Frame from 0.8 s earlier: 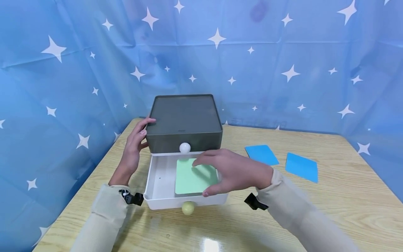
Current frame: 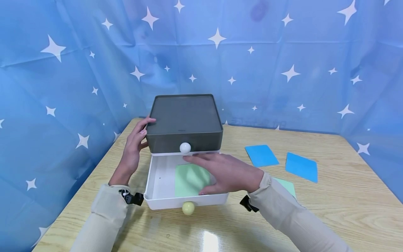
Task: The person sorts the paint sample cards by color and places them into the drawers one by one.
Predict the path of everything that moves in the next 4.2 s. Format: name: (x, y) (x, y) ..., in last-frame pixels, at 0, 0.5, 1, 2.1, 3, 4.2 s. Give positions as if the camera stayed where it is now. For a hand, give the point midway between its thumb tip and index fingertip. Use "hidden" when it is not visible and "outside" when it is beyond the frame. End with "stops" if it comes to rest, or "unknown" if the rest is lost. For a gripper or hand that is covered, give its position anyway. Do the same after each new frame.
right hand: (196, 177) (198, 177) (223, 173) (277, 195) (279, 198) (279, 192)

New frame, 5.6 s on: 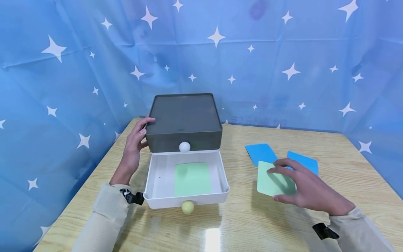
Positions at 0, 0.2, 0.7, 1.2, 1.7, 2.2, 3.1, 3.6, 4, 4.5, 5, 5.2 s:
light green paint sample card: (276, 181) (275, 179) (273, 177) (271, 176) (268, 175) (264, 176) (256, 174) (249, 176) (245, 175) (235, 175) (222, 177) (217, 178)
right hand: (276, 186) (275, 186) (272, 182) (271, 181) (268, 180) (264, 180) (257, 178) (250, 180) (245, 181) (237, 181) (223, 185) (218, 185)

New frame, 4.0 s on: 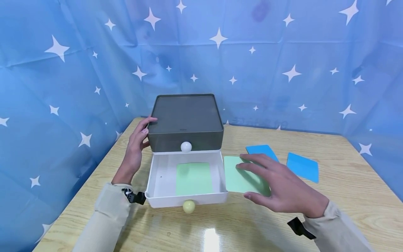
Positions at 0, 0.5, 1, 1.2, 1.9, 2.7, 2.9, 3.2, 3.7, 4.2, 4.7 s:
light green paint sample card: (246, 175) (237, 175) (223, 176) (218, 177) (202, 178) (196, 175) stops
right hand: (246, 181) (238, 181) (224, 185) (220, 185) (204, 185) (198, 179) (199, 180) (199, 180) (199, 187) (199, 210) (192, 205)

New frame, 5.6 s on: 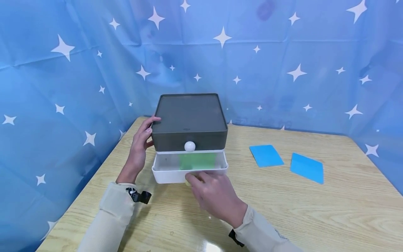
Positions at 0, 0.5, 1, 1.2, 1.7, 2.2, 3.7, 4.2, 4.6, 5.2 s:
white drawer with yellow-green knob: (190, 167) (190, 160) stops
yellow-green drawer with dark knob: hidden (187, 172) (187, 172) (187, 172) (189, 172) (191, 176) (191, 190) stops
right hand: (195, 181) (195, 168) (195, 166) (193, 169) (193, 179) (196, 185) (203, 216) (199, 226) (233, 186) (264, 153)

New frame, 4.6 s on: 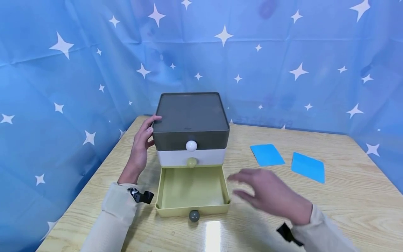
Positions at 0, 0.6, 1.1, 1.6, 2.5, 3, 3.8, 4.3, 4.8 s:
blue paint sample card: (268, 155) (267, 155) (267, 156) (267, 156) (261, 162) (251, 172) (230, 188) (211, 188) (202, 188)
right hand: (235, 186) (265, 153) (266, 153) (267, 153) (261, 159) (252, 169) (240, 198) (227, 199) (216, 198)

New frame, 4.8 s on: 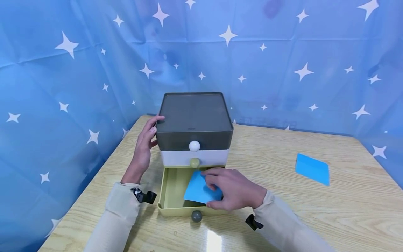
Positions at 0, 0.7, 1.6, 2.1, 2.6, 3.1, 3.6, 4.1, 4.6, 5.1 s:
blue paint sample card: (312, 169) (312, 169) (312, 169) (312, 169) (311, 169) (312, 169) (312, 168) (304, 163) (284, 165) (269, 168)
right hand: (219, 199) (211, 196) (275, 177) (297, 165) (311, 162) (313, 163) (313, 163) (303, 160) (283, 165) (269, 172)

